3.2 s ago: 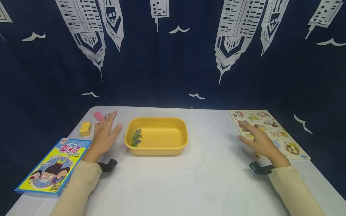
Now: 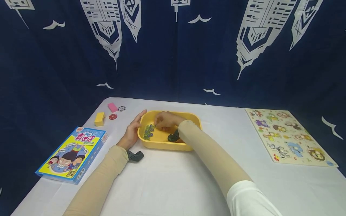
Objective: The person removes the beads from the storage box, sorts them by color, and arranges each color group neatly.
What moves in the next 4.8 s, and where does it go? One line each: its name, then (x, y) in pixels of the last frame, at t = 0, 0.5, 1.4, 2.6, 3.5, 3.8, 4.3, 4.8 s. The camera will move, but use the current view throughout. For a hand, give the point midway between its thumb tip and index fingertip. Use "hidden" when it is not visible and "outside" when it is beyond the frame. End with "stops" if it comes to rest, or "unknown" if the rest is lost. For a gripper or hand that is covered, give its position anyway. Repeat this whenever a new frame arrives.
blue glass marble: (155, 125) (162, 119) (207, 118) (207, 129) stops
right hand: (160, 127) (166, 120) (211, 116) (211, 131) (185, 113) (171, 118) (159, 123) (159, 128)

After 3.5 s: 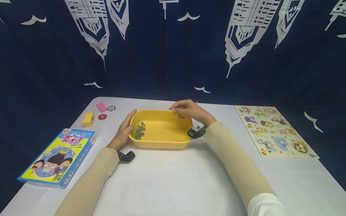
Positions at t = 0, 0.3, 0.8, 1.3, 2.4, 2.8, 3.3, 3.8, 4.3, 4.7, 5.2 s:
green glass marble: hidden hidden hidden (143, 123) (165, 114) (191, 120) (199, 133) (199, 136) stops
right hand: (176, 112) (162, 117) (150, 123) (150, 127) (169, 116) (196, 122) (204, 133) (204, 137) (200, 128) (178, 126) (158, 141)

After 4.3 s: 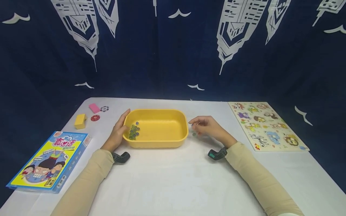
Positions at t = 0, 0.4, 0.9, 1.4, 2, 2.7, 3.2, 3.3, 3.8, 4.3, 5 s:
green glass marble: hidden hidden hidden hidden (150, 128) (193, 120) (200, 132) (199, 132) stops
right hand: (194, 125) (172, 124) (153, 140) (150, 143) (156, 130) (197, 122) (203, 133) (203, 133) (203, 133) (190, 122) (149, 139)

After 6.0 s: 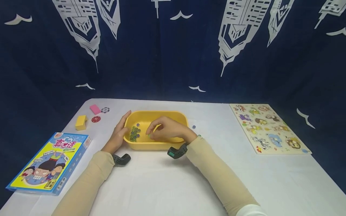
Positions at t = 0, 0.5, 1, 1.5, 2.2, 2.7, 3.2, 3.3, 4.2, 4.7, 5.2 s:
green glass marble: (148, 134) (179, 127) (204, 130) (203, 135) stops
blue glass marble: (138, 136) (138, 136) (138, 136) (138, 136) (138, 136) (138, 136) (138, 136) (138, 136) (138, 136) (169, 122) (200, 114)
right hand: (154, 136) (182, 129) (209, 132) (208, 136) (203, 129) (173, 128) (149, 143) (148, 143) (147, 141) (174, 123) (204, 116)

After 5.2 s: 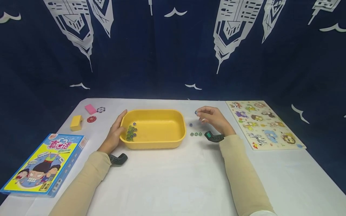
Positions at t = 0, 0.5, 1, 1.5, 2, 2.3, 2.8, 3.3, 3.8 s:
blue glass marble: (196, 112) (195, 124) stops
right hand: (200, 114) (201, 124) (199, 125) (189, 114) (154, 136) (140, 142) (140, 143) (139, 143) (151, 132)

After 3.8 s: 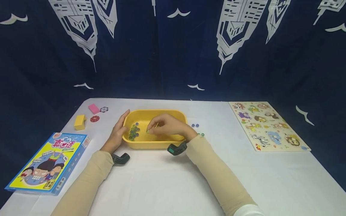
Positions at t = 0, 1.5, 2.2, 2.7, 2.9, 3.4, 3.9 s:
green glass marble: (148, 132) (207, 134) hidden hidden hidden (207, 135) (207, 135)
right hand: (153, 132) (212, 134) (176, 112) (154, 114) (149, 117) (143, 124) (144, 126)

